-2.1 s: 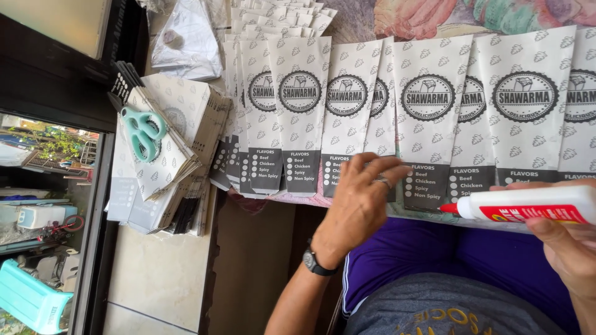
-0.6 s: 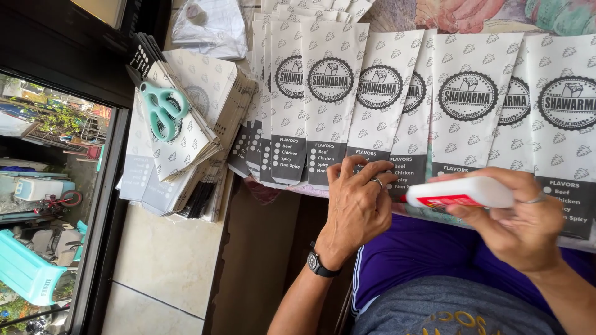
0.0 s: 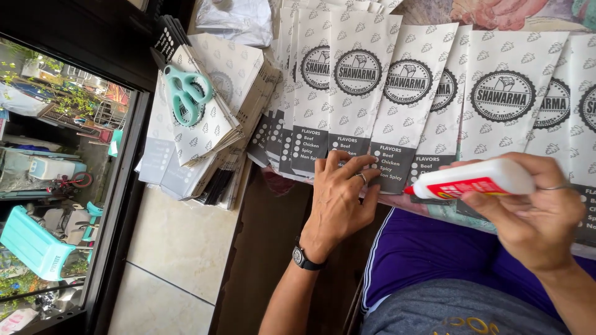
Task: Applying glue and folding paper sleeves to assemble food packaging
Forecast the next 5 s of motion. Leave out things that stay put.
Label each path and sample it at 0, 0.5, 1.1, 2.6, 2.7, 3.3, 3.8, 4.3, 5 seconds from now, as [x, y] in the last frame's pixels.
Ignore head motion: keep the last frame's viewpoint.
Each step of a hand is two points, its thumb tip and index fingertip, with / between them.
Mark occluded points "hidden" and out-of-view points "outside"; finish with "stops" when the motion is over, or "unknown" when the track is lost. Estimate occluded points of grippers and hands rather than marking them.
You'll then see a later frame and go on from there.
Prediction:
white glue bottle with red nozzle: [473, 181] [428, 178] [433, 178] [513, 155] [579, 160] outside outside outside outside
left hand: [375, 184]/[378, 174] [376, 191]/[380, 172] [373, 183]/[379, 171] [353, 181]/[342, 156] [355, 171]/[342, 153] [489, 133]/[491, 116] outside outside outside
right hand: [467, 196]/[499, 163] [419, 197]/[437, 163] [423, 195]/[445, 164] [537, 155]/[567, 117] outside outside outside outside outside

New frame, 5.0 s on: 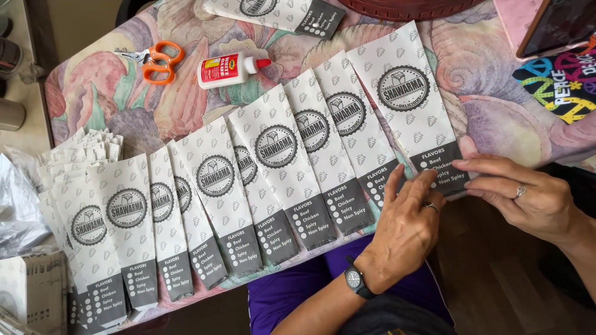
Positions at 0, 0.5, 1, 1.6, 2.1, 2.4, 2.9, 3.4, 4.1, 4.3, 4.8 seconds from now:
left hand: [434, 199]/[434, 202] [430, 189]/[431, 188] [453, 183]/[430, 170] [428, 202]/[435, 177] [389, 220]/[385, 203] [384, 222]/[388, 217] [385, 211]/[384, 215] [383, 210]/[385, 200] [347, 236]/[341, 223] [344, 239]/[344, 228] [344, 228]/[343, 232]
right hand: [469, 191]/[465, 185] [460, 179]/[468, 171] [457, 174]/[461, 165] [470, 167]/[456, 158] [429, 205]/[411, 193] [418, 212]/[413, 203] [415, 202]/[417, 199] [410, 200]/[408, 189] [383, 225]/[372, 212] [371, 231]/[363, 217] [367, 216]/[368, 216]

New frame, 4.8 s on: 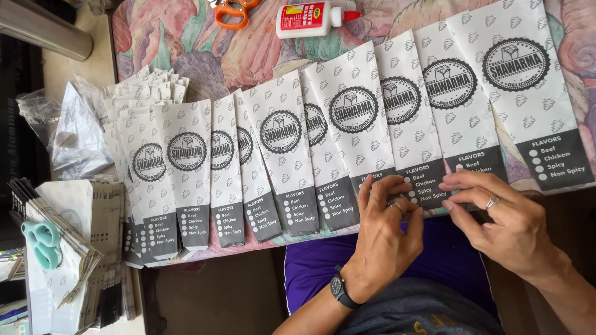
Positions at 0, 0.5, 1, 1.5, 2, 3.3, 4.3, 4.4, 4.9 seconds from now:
printed shawarma paper sleeve: [410, 124] [409, 125] [407, 124] [428, 124] stops
printed shawarma paper sleeve: [359, 132] [359, 132] [359, 132] [359, 132] [374, 131] [377, 140] stops
printed shawarma paper sleeve: [322, 148] [322, 148] [322, 148] [322, 148] [322, 148] [322, 148] [322, 148] [323, 155] [335, 151]
left hand: [417, 208]/[416, 213] [405, 209]/[409, 196] [401, 202]/[413, 188] [381, 223]/[378, 209] [384, 222]/[384, 216] [387, 216]/[384, 210] [343, 242]/[339, 227] [340, 240]/[338, 228] [340, 241]/[345, 235]
right hand: [447, 200]/[449, 200] [444, 200]/[442, 187] [446, 200]/[435, 194] [423, 206]/[413, 196] [419, 219]/[412, 209] [412, 214]/[409, 202] [386, 231]/[372, 220] [365, 241]/[354, 224] [372, 238]/[365, 228]

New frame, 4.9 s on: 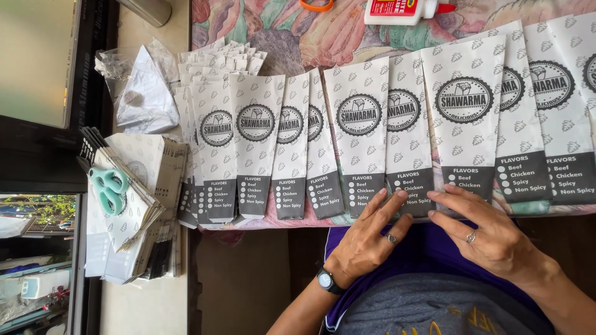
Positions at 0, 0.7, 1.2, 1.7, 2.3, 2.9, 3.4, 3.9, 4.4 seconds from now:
printed shawarma paper sleeve: [406, 133] [405, 135] [404, 135] [403, 134] [400, 138] [396, 137] [371, 162] stops
left hand: [399, 222]/[409, 215] [399, 221]/[403, 212] [403, 208]/[393, 207] [396, 209]/[392, 195] [394, 211]/[398, 194] [355, 223]/[351, 211] [361, 224]/[360, 217] [359, 218]/[357, 216] [369, 213]/[354, 204]
right hand: [435, 222]/[432, 211] [432, 212]/[430, 206] [433, 204]/[435, 207] [436, 206]/[429, 195] [423, 208]/[426, 195] [454, 205]/[419, 193] [385, 227]/[384, 216] [388, 215]/[389, 217] [389, 215]/[386, 212]

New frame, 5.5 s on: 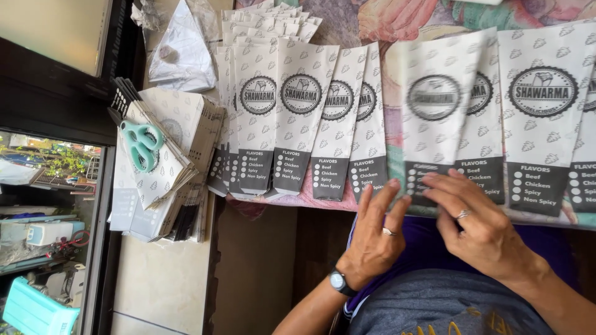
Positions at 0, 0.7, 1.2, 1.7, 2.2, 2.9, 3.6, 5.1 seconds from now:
printed shawarma paper sleeve: [432, 122] [467, 108] stops
printed shawarma paper sleeve: [367, 126] [376, 127] [376, 126] [376, 126] [375, 127] [377, 123] stops
pastel floral tablecloth: [433, 20] [433, 20] [433, 20] [433, 20] [433, 20] [433, 20] [414, 24] [422, 24]
left hand: [389, 216]/[406, 198] [364, 209]/[365, 202] [361, 207]/[363, 202] [363, 201]/[361, 202] [372, 197]/[351, 188] [354, 198]/[364, 185] [308, 202]/[309, 195] [309, 221]/[308, 223]
right hand: [441, 201]/[426, 190] [391, 213]/[388, 202] [389, 207]/[389, 204] [390, 200]/[391, 201] [389, 198]/[393, 196] [401, 195]/[390, 185] outside unknown

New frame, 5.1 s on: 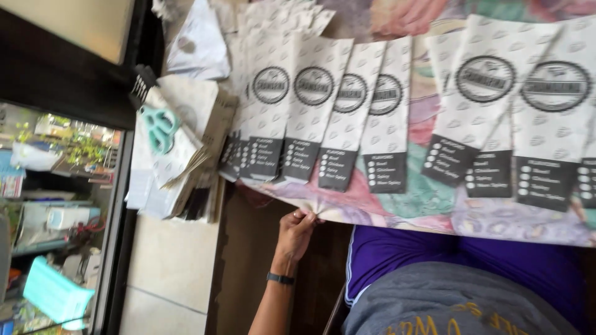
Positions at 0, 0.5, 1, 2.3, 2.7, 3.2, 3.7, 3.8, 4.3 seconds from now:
printed shawarma paper sleeve: [346, 116] [346, 116] [346, 116] [344, 122] [343, 122] [345, 121] [349, 114] [346, 116] [360, 110]
left hand: [313, 213]/[311, 215] [322, 214]/[316, 219] [317, 211]/[306, 201] [315, 187]/[316, 190] [327, 186]/[311, 177] [326, 182]/[310, 173] [327, 172]/[317, 161] [332, 173]/[316, 161] [337, 164]/[344, 154]

